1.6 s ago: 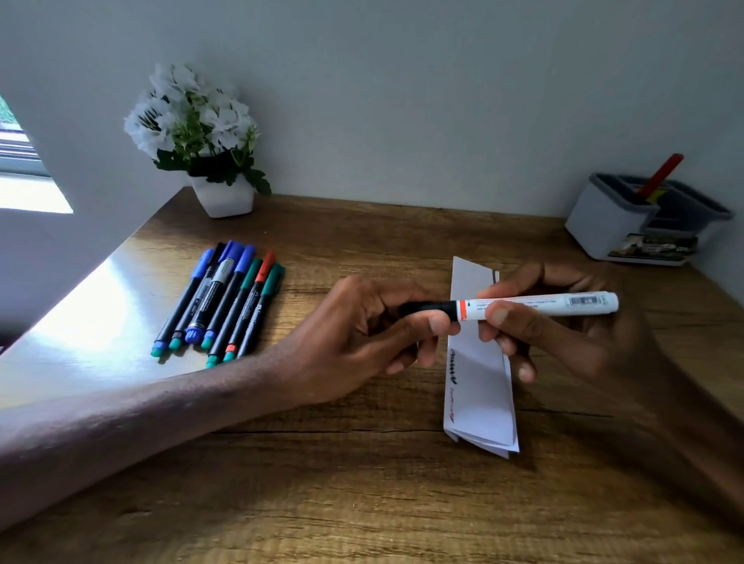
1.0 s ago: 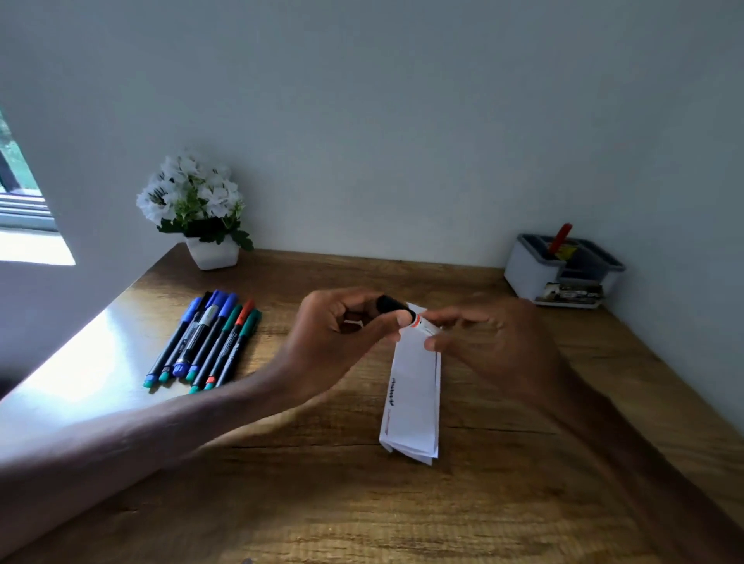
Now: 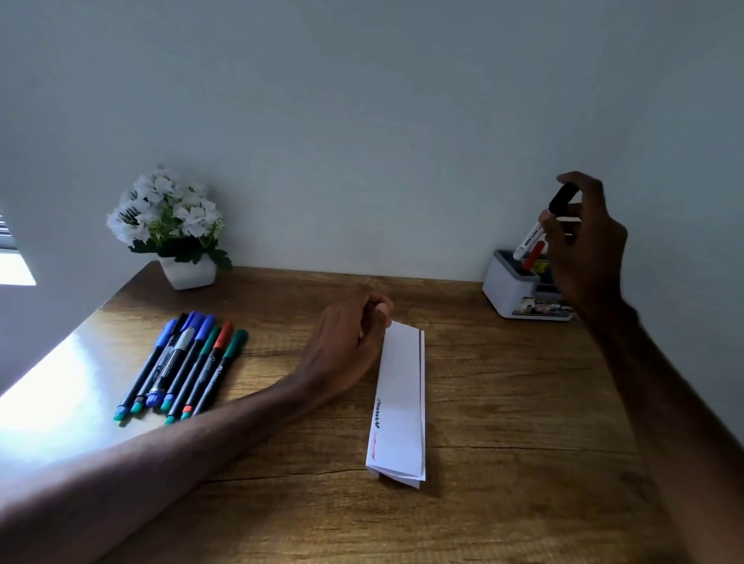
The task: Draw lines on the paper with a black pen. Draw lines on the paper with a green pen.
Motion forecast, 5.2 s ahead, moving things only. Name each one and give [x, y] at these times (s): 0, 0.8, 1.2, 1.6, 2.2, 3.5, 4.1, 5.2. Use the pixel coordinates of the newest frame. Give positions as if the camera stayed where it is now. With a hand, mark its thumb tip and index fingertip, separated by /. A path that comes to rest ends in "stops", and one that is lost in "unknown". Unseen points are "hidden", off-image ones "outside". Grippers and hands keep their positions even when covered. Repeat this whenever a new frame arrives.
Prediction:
white marker with black cap: [545, 222] [531, 255] [525, 269] stops
green pen with black barrel: [220, 372] [220, 372] [220, 372] [239, 388] [270, 414] [388, 374] [384, 364] [444, 310]
green pen cap: [236, 343] [236, 343] [236, 343] [265, 347] [310, 354] [343, 354] [336, 352] [316, 324]
left hand: [383, 306]/[390, 309] [384, 308]/[388, 311] [373, 364]/[374, 342] [265, 363]/[258, 336] [314, 360]/[314, 326] [333, 349]/[347, 346] [349, 366]/[359, 347] [306, 309]/[320, 323]
right hand: [549, 213]/[564, 177] [511, 250]/[511, 235] [391, 342]/[384, 335] [358, 368]/[346, 360] [369, 356]/[359, 346] [384, 394]/[373, 376] [357, 373]/[340, 355] [421, 322]/[402, 295]

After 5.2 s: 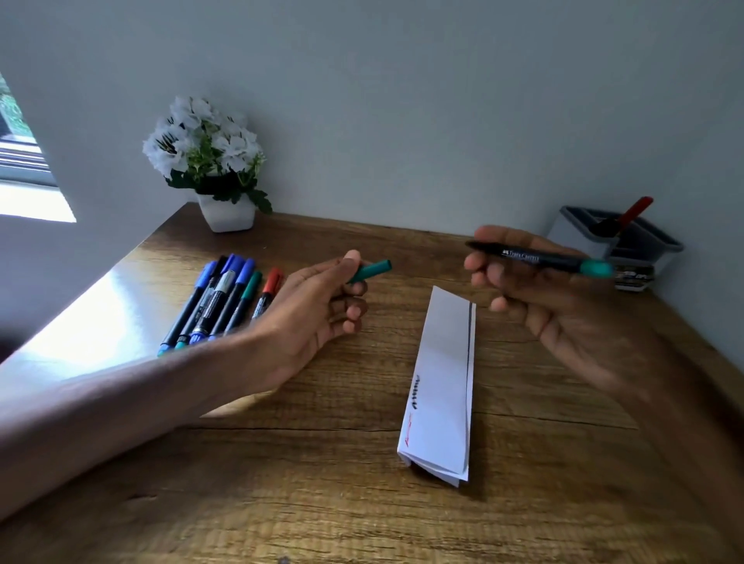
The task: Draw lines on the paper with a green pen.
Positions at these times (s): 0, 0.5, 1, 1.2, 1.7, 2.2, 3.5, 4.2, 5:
green pen with black barrel: [538, 258] [490, 327] [499, 306] [496, 314] [478, 329] [474, 330] [476, 319] [476, 315] hidden
folded white paper: [442, 384] [442, 384] [442, 384] [442, 384] [421, 387] [419, 388] [424, 385] [426, 384] [441, 383]
left hand: [359, 255]/[373, 272] [376, 257]/[392, 272] [382, 289]/[406, 267] [392, 328]/[422, 315] [417, 421]/[432, 333] [420, 420]/[433, 333] [419, 423]/[427, 331] [419, 425]/[427, 334] unknown
right hand: [496, 274]/[474, 243] [436, 324]/[430, 315] [448, 326]/[443, 321] [445, 342]/[441, 340] [427, 360]/[423, 358] [426, 358]/[424, 358] [430, 342]/[427, 342] [429, 334]/[427, 335] unknown

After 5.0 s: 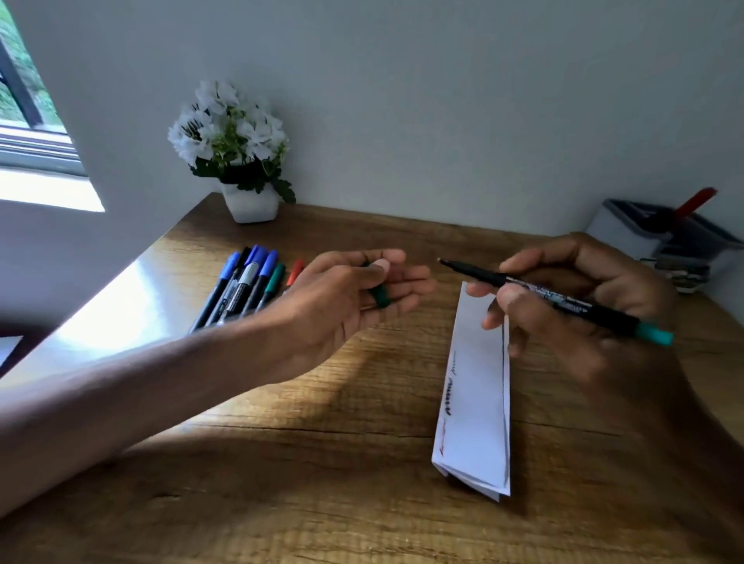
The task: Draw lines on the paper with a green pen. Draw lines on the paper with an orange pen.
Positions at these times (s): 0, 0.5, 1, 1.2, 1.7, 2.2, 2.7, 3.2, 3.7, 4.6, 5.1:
green pen with black barrel: hidden hidden hidden [520, 285] [490, 307] [481, 306] [646, 205] [687, 181] hidden hidden hidden
green pen cap: hidden hidden hidden [438, 275] [431, 296] [428, 295] [637, 160] [719, 148] hidden hidden hidden
orange pen with black barrel: [291, 280] [291, 280] [291, 280] [291, 280] [291, 280] [291, 280] [291, 280] [291, 280] [291, 280] [291, 280] [319, 313]
orange pen cap: [295, 271] [295, 271] [295, 271] [295, 271] [295, 271] [295, 271] [295, 271] [295, 271] [295, 271] [295, 271] [342, 282]

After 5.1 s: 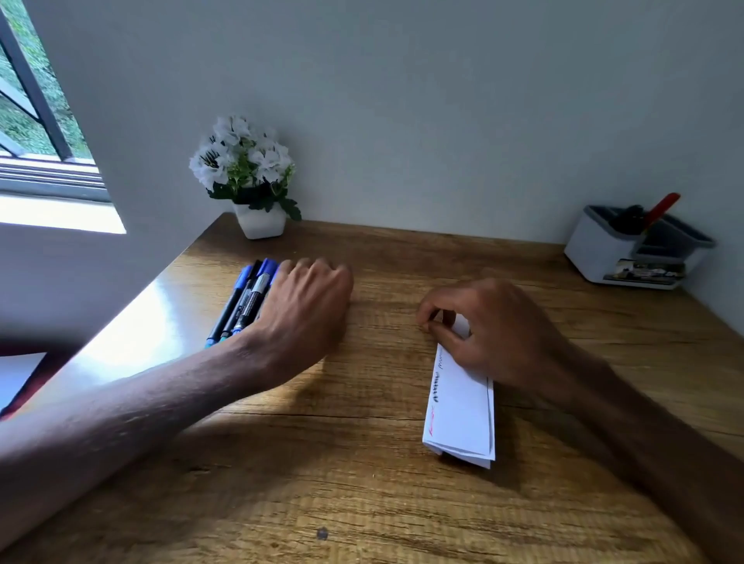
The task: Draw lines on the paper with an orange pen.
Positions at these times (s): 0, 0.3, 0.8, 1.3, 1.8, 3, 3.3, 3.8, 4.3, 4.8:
orange pen with black barrel: [322, 323] [340, 332] [400, 312] [467, 294] [470, 304] [500, 304] [496, 316] [509, 323] [493, 306] [491, 312]
orange pen cap: [345, 289] [371, 294] [396, 256] [429, 291] [425, 298] [401, 289] [409, 300] stops
left hand: [349, 286]/[342, 286] [375, 296]/[374, 271] [397, 268]/[400, 251] [421, 299]/[411, 289] [421, 306]/[414, 299] [439, 337]/[419, 309] [445, 400]/[427, 308] [450, 415]/[434, 317] [457, 416]/[428, 323] [447, 411]/[437, 328]
right hand: [426, 331]/[418, 321] [430, 329]/[420, 319] [424, 288]/[419, 293] [440, 301]/[426, 293] [425, 308]/[411, 286] [452, 303]/[451, 298] [450, 308]/[444, 298] [467, 329]/[449, 323] [444, 332]/[444, 333] [442, 335]/[442, 336]

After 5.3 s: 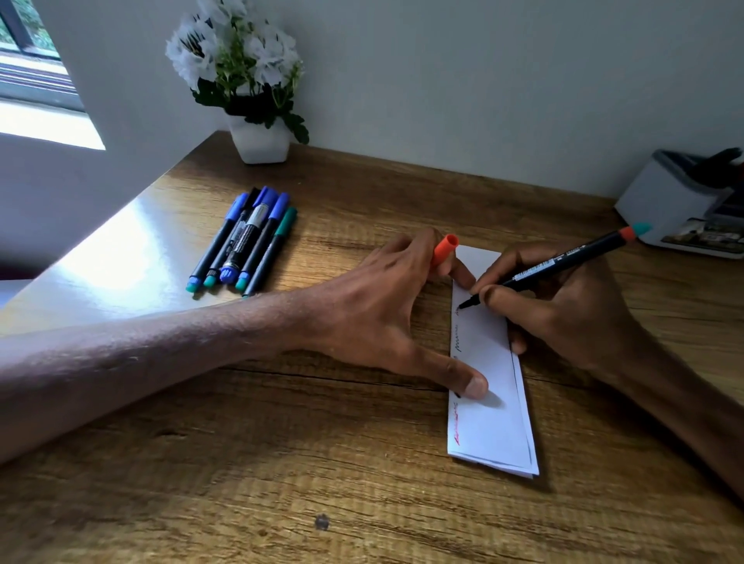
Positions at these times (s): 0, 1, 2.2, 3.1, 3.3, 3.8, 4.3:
orange pen with black barrel: [553, 265] [554, 255] [599, 241] [571, 246] [539, 221] [648, 187] outside
orange pen cap: [444, 249] [443, 246] [446, 246] [485, 256] [477, 234] [628, 179] outside
folded white paper: [488, 358] [489, 357] [509, 360] stops
left hand: [485, 388]/[478, 287] [479, 380]/[472, 271] [449, 257]/[456, 244] [484, 260]/[488, 248] [487, 243]/[488, 229] [715, 188]/[652, 198] [561, 244]/[524, 257]
right hand: [478, 288]/[477, 288] [479, 270]/[477, 274] [550, 241]/[529, 233] [534, 254]/[522, 244] [551, 238]/[553, 213] [632, 197]/[615, 176] outside

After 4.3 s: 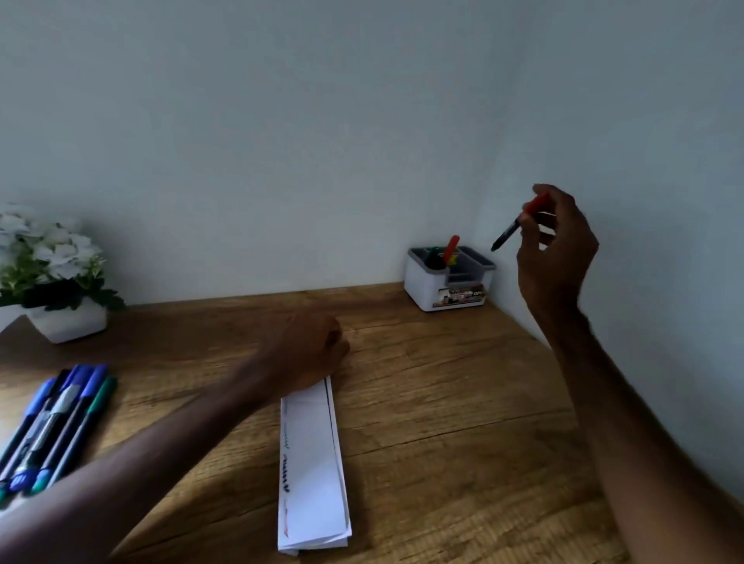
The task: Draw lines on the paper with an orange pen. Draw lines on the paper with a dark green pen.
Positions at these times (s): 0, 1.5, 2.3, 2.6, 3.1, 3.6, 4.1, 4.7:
orange pen with black barrel: [520, 222] [478, 263] [478, 263] [478, 263] [478, 263] [478, 263] [478, 263] hidden
orange pen cap: [536, 203] [484, 256] [484, 256] [484, 256] [484, 256] [484, 256] [484, 256] hidden
dark green pen with black barrel: [81, 436] [81, 436] [176, 406] [201, 461] [283, 378] [284, 382] [324, 343] [293, 413]
dark green pen cap: [102, 395] [102, 395] [202, 393] [216, 397] [254, 376] [260, 377] [246, 368] [227, 380]
folded white paper: [312, 454] [312, 454] [312, 454] [312, 454] [312, 454] [312, 454] [312, 454] [308, 474]
left hand: [349, 337]/[334, 352] [224, 365]/[229, 360] [209, 400]/[211, 361] [215, 379]/[219, 359] [239, 381]/[246, 354] [264, 393]/[259, 366] [230, 379]/[236, 348] [276, 430]/[266, 384]
right hand: [529, 215]/[540, 190] [272, 382]/[264, 374] [272, 399]/[264, 386] [273, 381]/[270, 373] [273, 379]/[261, 380] [272, 389]/[264, 356] [341, 326]/[313, 314] [283, 437]/[282, 393]

